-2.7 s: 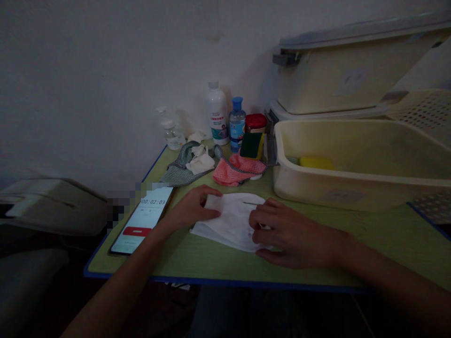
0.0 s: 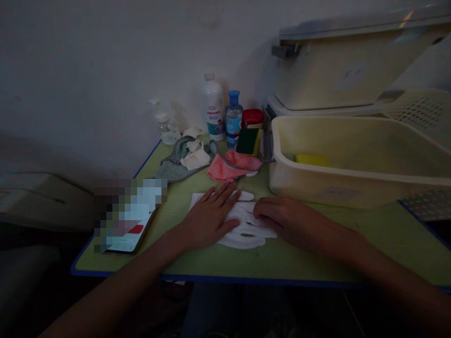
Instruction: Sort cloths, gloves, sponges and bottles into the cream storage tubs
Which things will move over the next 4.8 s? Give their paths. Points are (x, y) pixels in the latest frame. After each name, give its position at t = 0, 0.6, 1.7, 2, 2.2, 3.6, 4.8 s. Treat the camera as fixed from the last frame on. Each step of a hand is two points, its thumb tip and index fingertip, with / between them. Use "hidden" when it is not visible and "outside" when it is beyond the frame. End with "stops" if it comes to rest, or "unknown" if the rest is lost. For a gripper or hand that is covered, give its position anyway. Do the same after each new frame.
right hand: (263, 215)/(258, 224) (256, 227)/(264, 231) (255, 239)/(256, 235) (271, 238)/(259, 244) (268, 228)/(265, 237) (270, 237)/(260, 245) (254, 230)/(253, 239)

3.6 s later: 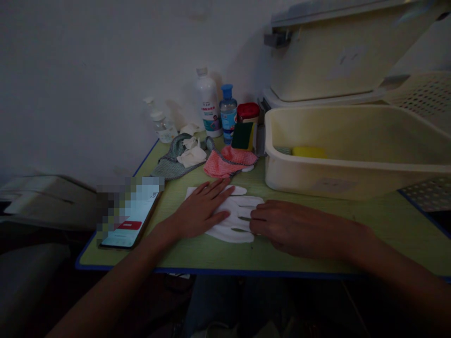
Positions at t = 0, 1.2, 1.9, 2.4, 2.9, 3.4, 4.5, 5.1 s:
right hand: (264, 230)/(255, 238) (249, 224)/(248, 232) (243, 232)/(237, 235) (246, 236)/(244, 237) (249, 254)/(251, 254) (246, 239)/(248, 242) (254, 212)/(252, 209) (251, 211)/(255, 210)

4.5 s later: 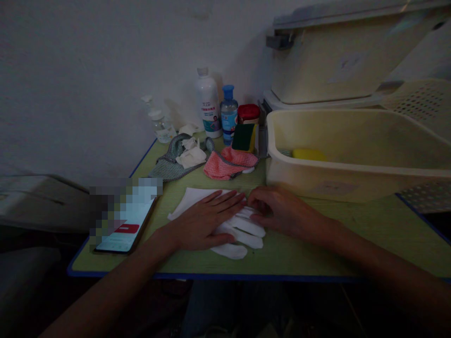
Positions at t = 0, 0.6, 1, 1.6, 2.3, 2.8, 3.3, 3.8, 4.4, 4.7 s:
left hand: (235, 241)/(248, 202) (234, 241)/(240, 192) (232, 240)/(241, 201) (232, 239)/(237, 206) (229, 233)/(233, 209) stops
right hand: (255, 215)/(253, 212) (252, 214)/(256, 213) (255, 207)/(256, 211) (254, 211)/(255, 213) (254, 208)/(253, 212) (254, 209)/(253, 211) (253, 220)/(254, 221) (260, 218)/(258, 223) (262, 230)/(266, 238) (259, 224)/(261, 232)

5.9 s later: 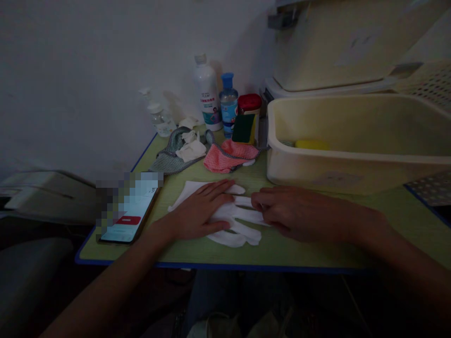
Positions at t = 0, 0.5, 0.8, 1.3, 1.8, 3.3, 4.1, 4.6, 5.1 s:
right hand: (269, 216)/(275, 228) (268, 220)/(270, 231) (262, 211)/(265, 219) (264, 217)/(268, 226) (284, 217)/(285, 227) (258, 229)/(265, 237) (273, 235)/(269, 243) (262, 210)/(262, 214) (276, 208)/(278, 217)

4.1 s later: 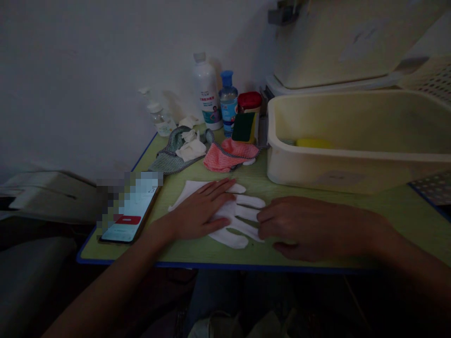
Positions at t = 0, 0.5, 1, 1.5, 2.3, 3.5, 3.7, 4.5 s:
left hand: (230, 223)/(235, 201) (227, 227)/(235, 204) (229, 227)/(237, 203) (228, 226)/(236, 189) (228, 230)/(235, 193) (197, 180)/(198, 183) (195, 180)/(196, 184) (194, 177)/(199, 176)
right hand: (273, 235)/(269, 243) (263, 210)/(263, 213) (276, 207)/(278, 216) (260, 208)/(261, 209) (248, 192)/(244, 194) stops

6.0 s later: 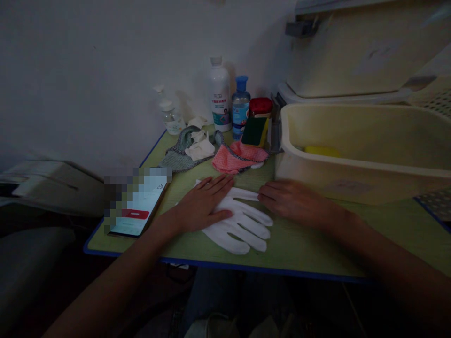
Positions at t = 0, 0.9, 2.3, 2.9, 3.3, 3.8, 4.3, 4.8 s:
white cloth glove: (229, 215) (228, 215) (228, 215) (225, 206) (226, 206) (224, 205) (220, 206) (218, 206)
right hand: (265, 198)/(263, 201) (257, 203)/(257, 202) (257, 198)/(250, 202) (247, 232)/(240, 232) (243, 241)/(246, 245) (252, 227)/(246, 228) (253, 217)/(246, 218) (244, 227)/(240, 223)

